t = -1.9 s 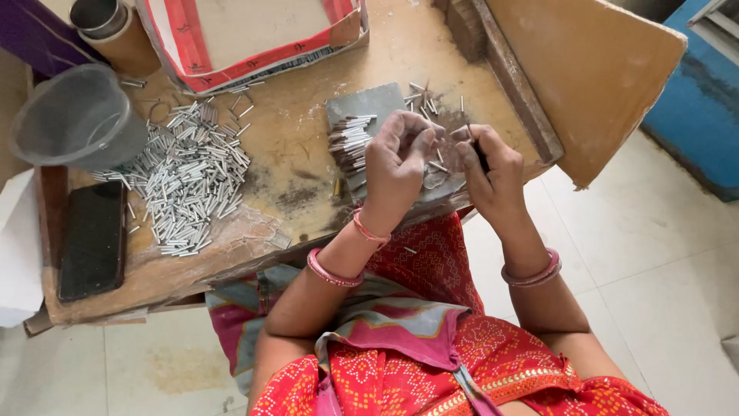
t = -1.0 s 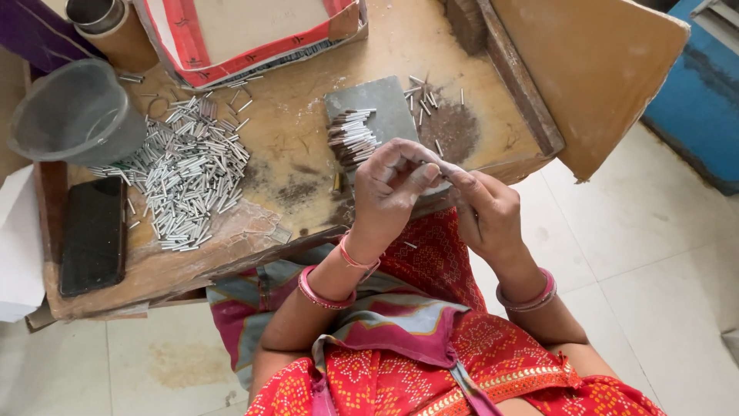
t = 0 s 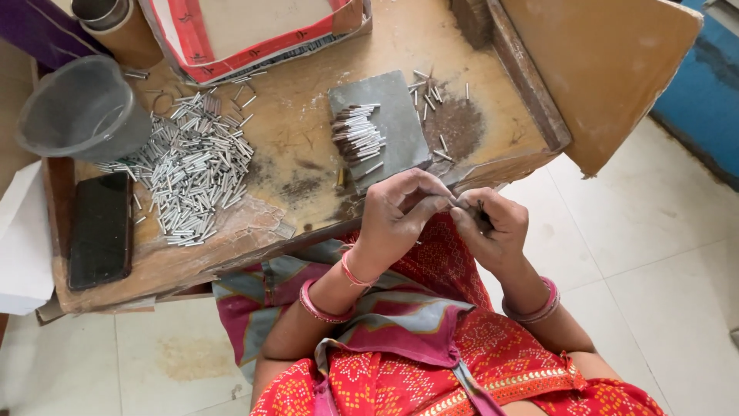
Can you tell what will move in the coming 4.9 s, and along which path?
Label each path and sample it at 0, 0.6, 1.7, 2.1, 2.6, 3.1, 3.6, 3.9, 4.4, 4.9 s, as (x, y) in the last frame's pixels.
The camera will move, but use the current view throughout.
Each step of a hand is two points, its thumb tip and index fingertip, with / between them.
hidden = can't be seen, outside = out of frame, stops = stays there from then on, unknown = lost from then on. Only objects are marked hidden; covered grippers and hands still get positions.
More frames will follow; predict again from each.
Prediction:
thin black hand tool: (483, 218) (480, 225) (469, 145) (474, 177) (476, 192) (478, 206) (475, 208) (476, 217) hidden hidden
small silver tube: (443, 143) (443, 143) (441, 138) (437, 161) (438, 170) (453, 189) (447, 190) (451, 196) hidden hidden
left hand: (442, 198)/(445, 196) (448, 200)/(446, 195) (388, 134)/(387, 126) (429, 159)/(429, 159) (431, 172)/(430, 167) (439, 193)/(442, 185) (443, 193)/(439, 185) (447, 196)/(446, 190) (361, 132)/(356, 124) (427, 168)/(425, 162)
right hand: (453, 208)/(462, 204) (452, 216)/(455, 209) (445, 138)/(453, 132) (445, 166)/(448, 158) (444, 183)/(442, 144) (449, 195)/(457, 189) (451, 195)/(458, 193) (448, 208)/(452, 200) (452, 160)/(456, 159) (446, 180)/(444, 167)

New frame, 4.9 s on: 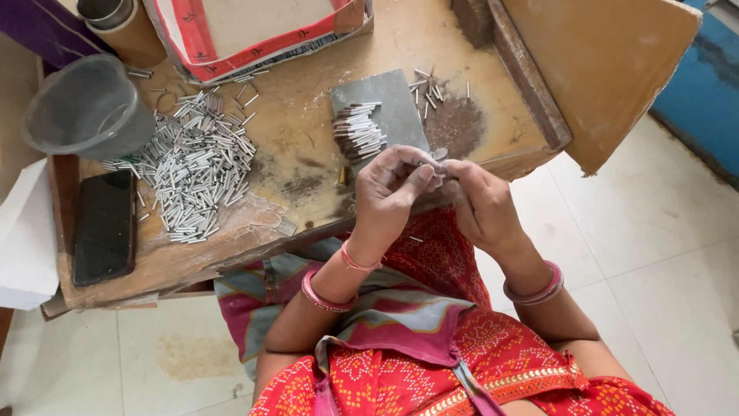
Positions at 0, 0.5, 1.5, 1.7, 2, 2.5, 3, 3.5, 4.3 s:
thin black hand tool: hidden hidden (475, 219) (476, 215) (477, 198) (478, 172) hidden hidden (469, 209)
small silver tube: (439, 169) (440, 190) (448, 202) (448, 196) (390, 137) hidden hidden hidden hidden
small silver tube: (468, 89) (468, 89) (468, 89) (468, 89) (468, 89) (442, 163) (430, 177) (426, 177) (443, 190)
left hand: (429, 168)/(427, 163) (436, 194)/(433, 192) (441, 199)/(440, 192) (445, 199)/(442, 187) (384, 138)/(381, 136) (423, 162)/(418, 151) (425, 171)/(424, 171) (420, 177)/(419, 170) (440, 196)/(440, 186)
right hand: (448, 181)/(446, 168) (445, 199)/(439, 159) (449, 207)/(453, 204) (450, 204)/(455, 198) (472, 90)/(483, 82) (450, 172)/(454, 161) (444, 188)/(437, 169) (447, 193)/(441, 165) (450, 195)/(454, 193)

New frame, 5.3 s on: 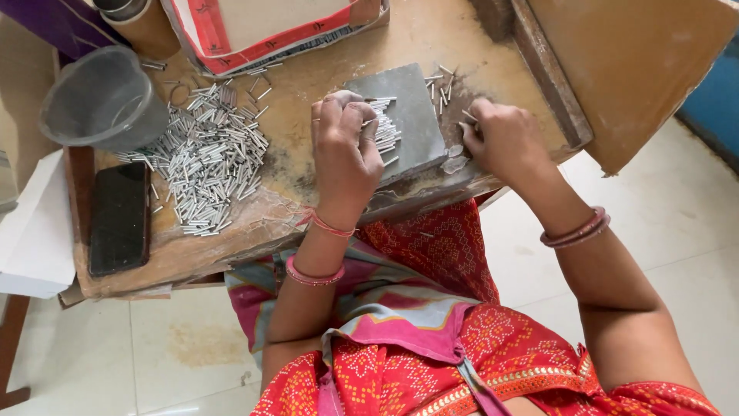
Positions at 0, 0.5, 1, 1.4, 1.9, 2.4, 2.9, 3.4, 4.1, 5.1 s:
bundle of brown-tipped silver tubes: (385, 129) (385, 129) (385, 129) (385, 129) (385, 129) (385, 129) (385, 129) (385, 129) (380, 104) (407, 124)
thin black hand tool: (493, 206) (498, 205) (492, 204) (486, 204) (494, 209) (494, 213) (489, 214) (496, 89) stops
small silver tube: (469, 116) (475, 147) (448, 167) (453, 177) (459, 188) (465, 197) (464, 200) hidden hidden hidden
left hand: (371, 123)/(370, 119) (461, 172)/(467, 154) (439, 162)/(438, 159) (438, 168)/(437, 162) (446, 180)/(447, 178) (461, 198)/(452, 194) (456, 198)/(451, 189) (366, 94)/(361, 94) (347, 50)/(359, 38) (410, 160)/(393, 81)
right hand: (469, 124)/(477, 122) (474, 159)/(464, 161) (460, 183)/(449, 150) (462, 192)/(453, 172) (463, 199)/(470, 195) (462, 201)/(469, 193) (461, 200)/(467, 194) (405, 147)/(412, 86) (374, 60)/(368, 44) (408, 62)/(381, 53)

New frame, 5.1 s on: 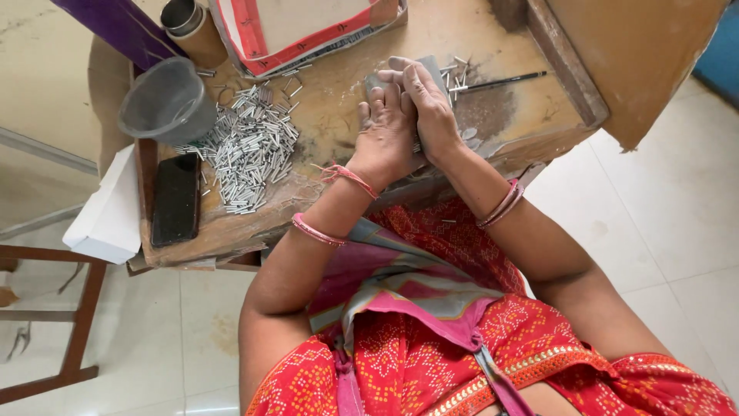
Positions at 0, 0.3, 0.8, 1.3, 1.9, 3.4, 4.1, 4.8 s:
bundle of brown-tipped silver tubes: (409, 121) (409, 186) (409, 270) (413, 252) hidden hidden (408, 263) (418, 271)
left hand: (426, 159)/(407, 86) (419, 148)/(420, 134) (427, 294)/(419, 284) (425, 273)/(428, 260) (414, 119)/(406, 124) (387, 99)/(380, 104) (437, 272)/(422, 273) (440, 278)/(431, 269)
right hand: (417, 67)/(394, 61) (451, 120)/(422, 108) (440, 228)/(439, 221) (416, 270)/(392, 227) (489, 149)/(495, 126) (494, 159)/(498, 133) (444, 225)/(444, 214) (436, 249)/(438, 255)

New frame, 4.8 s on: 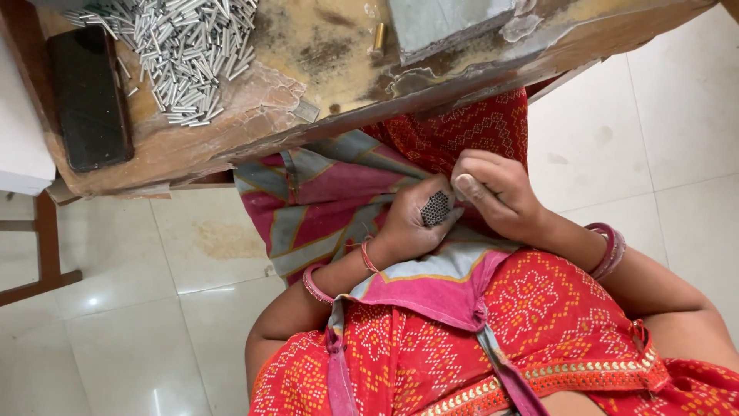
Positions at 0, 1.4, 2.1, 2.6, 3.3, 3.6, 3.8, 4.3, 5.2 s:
bundle of brown-tipped silver tubes: (435, 209) (424, 193) (442, 218) (435, 215) (439, 212) (446, 215) (444, 218) (439, 223) (345, 139)
left hand: (457, 214)/(447, 204) (446, 216)/(435, 203) (467, 237)/(467, 224) (459, 231)/(467, 216) (467, 233)/(469, 213) (468, 236)/(464, 218) (470, 236)/(469, 224) (458, 241)/(466, 226) (361, 117)/(345, 115)
right hand: (457, 181)/(460, 189) (500, 161)/(493, 143) (449, 201)/(446, 190) (441, 227)/(439, 211) (457, 222)/(456, 208) (465, 207)/(467, 199) (455, 210)/(452, 196) (442, 224)/(440, 211) outside

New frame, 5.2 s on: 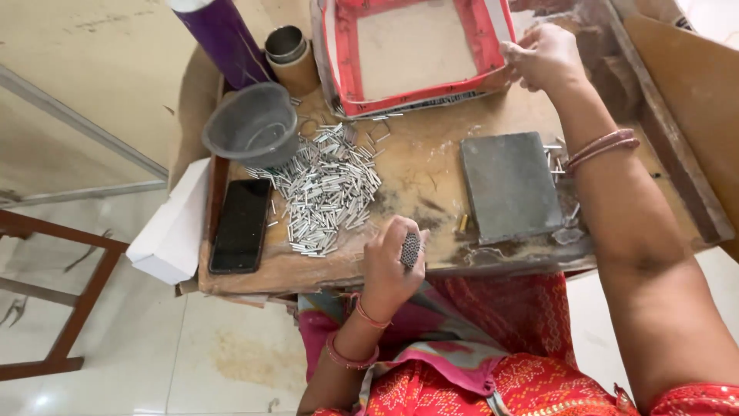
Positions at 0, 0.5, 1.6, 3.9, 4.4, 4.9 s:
red-edged cardboard tray: (416, 49) (422, 5) outside (399, 53) stops
bundle of brown-tipped silver tubes: (410, 250) (398, 242) (344, 88) hidden hidden hidden
left hand: (424, 236)/(414, 233) (406, 249)/(406, 223) (344, 82)/(343, 78) (409, 215)/(412, 204) unknown
right hand: (505, 46)/(514, 56) (529, 25)/(524, 35) outside/(551, 3) unknown

